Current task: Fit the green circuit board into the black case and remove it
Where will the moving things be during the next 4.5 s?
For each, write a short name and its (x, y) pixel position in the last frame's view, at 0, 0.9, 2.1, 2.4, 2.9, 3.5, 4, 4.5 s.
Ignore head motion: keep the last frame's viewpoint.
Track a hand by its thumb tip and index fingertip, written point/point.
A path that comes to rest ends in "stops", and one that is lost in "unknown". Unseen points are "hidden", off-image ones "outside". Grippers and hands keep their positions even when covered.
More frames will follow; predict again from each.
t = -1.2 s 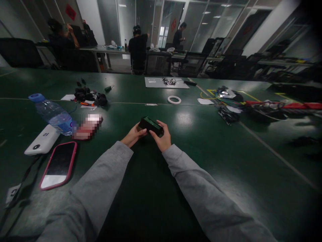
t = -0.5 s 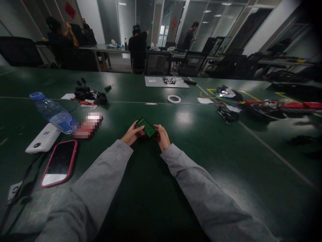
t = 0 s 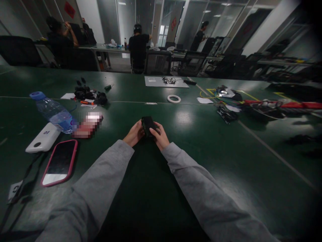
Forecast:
black plastic case: (149, 126) (141, 130) (144, 127) (142, 126) (144, 128) (144, 128) (143, 127) (141, 126)
left hand: (141, 121)/(145, 119) (133, 119)/(148, 123) (131, 121)/(140, 122) (130, 121)/(141, 121) (130, 120)/(142, 120) (131, 119)/(143, 120) (128, 119)/(140, 120) (126, 119)/(140, 119)
right hand: (150, 129)/(153, 124) (139, 136)/(145, 127) (143, 132)/(146, 123) (144, 133)/(143, 122) (144, 133)/(146, 123) (143, 134)/(145, 124) (134, 139)/(144, 123) (131, 137)/(142, 121)

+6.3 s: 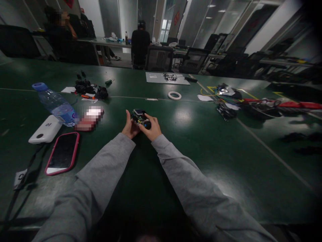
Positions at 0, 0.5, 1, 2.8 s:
green circuit board with small screen: (139, 117) (133, 121) stops
black plastic case: (143, 120) (142, 121) (149, 117) (238, 132)
right hand: (139, 126)/(144, 115) (143, 131)/(141, 116) (153, 119)/(154, 110) (223, 125)/(243, 123)

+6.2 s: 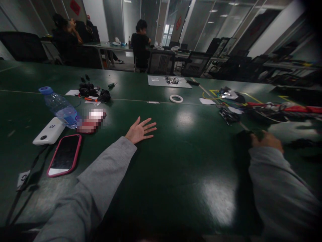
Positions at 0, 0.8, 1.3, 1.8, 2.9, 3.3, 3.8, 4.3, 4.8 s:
black plastic case: hidden (250, 142) (167, 122) (153, 127) stops
left hand: (140, 117)/(151, 119) (138, 116)/(149, 118) (142, 119)/(148, 120) (150, 128)/(149, 122) (151, 129)/(147, 120) (151, 130)/(147, 121) (152, 128)/(147, 120) (151, 128)/(147, 120) (150, 126)/(147, 120)

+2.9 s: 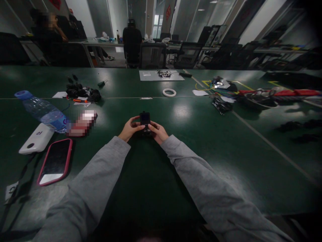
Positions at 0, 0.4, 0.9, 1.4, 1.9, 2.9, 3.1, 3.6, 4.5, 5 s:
left hand: (144, 127)/(139, 117) (143, 128)/(139, 118) (144, 126)/(139, 118) (143, 125)/(139, 117) (142, 123)/(139, 117) (138, 118)/(139, 118) (136, 117)/(141, 119) (132, 117)/(145, 119) stops
right hand: (149, 126)/(147, 121) (149, 126)/(146, 122) (148, 125)/(148, 122) (148, 127)/(148, 122) (148, 127)/(148, 122) (153, 122)/(150, 122) (150, 124)/(148, 122) (150, 126)/(146, 122) (143, 130)/(146, 124) (138, 133)/(143, 121)

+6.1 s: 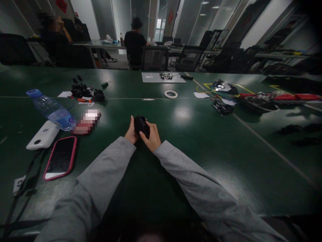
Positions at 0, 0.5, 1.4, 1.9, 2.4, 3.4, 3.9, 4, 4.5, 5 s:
left hand: (132, 116)/(147, 119) (130, 115)/(146, 117) (142, 119)/(146, 119) (146, 129)/(143, 119) (144, 127)/(142, 118) stops
right hand: (141, 133)/(146, 122) (137, 136)/(141, 122) (145, 129)/(150, 123) (147, 126)/(152, 122) (150, 125)/(151, 122) (150, 125)/(155, 127) (150, 124)/(155, 127) (150, 124)/(154, 127) (148, 127)/(153, 126) (147, 128)/(153, 127)

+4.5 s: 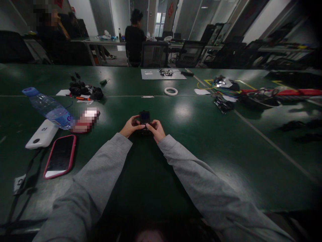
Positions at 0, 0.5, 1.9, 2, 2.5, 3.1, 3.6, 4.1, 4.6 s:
green circuit board with small screen: (145, 120) hidden hidden hidden (144, 122) hidden hidden hidden (134, 123)
black plastic case: (145, 122) (144, 122) (143, 123) (143, 123) (143, 124) (142, 124) (143, 125) (142, 123) (156, 116)
left hand: (143, 126)/(140, 117) (143, 124)/(141, 119) (143, 123)/(142, 119) (141, 120)/(142, 119) (136, 114)/(149, 120) (136, 114)/(147, 120) (138, 115)/(147, 120) (132, 114)/(146, 118) (125, 114)/(139, 114)
right hand: (147, 125)/(153, 123) (146, 126)/(153, 125) (145, 127)/(151, 125) (145, 127)/(151, 124) (148, 123)/(150, 122) (140, 129)/(146, 120) (140, 128)/(146, 121) (146, 125)/(149, 119) (158, 118)/(161, 113)

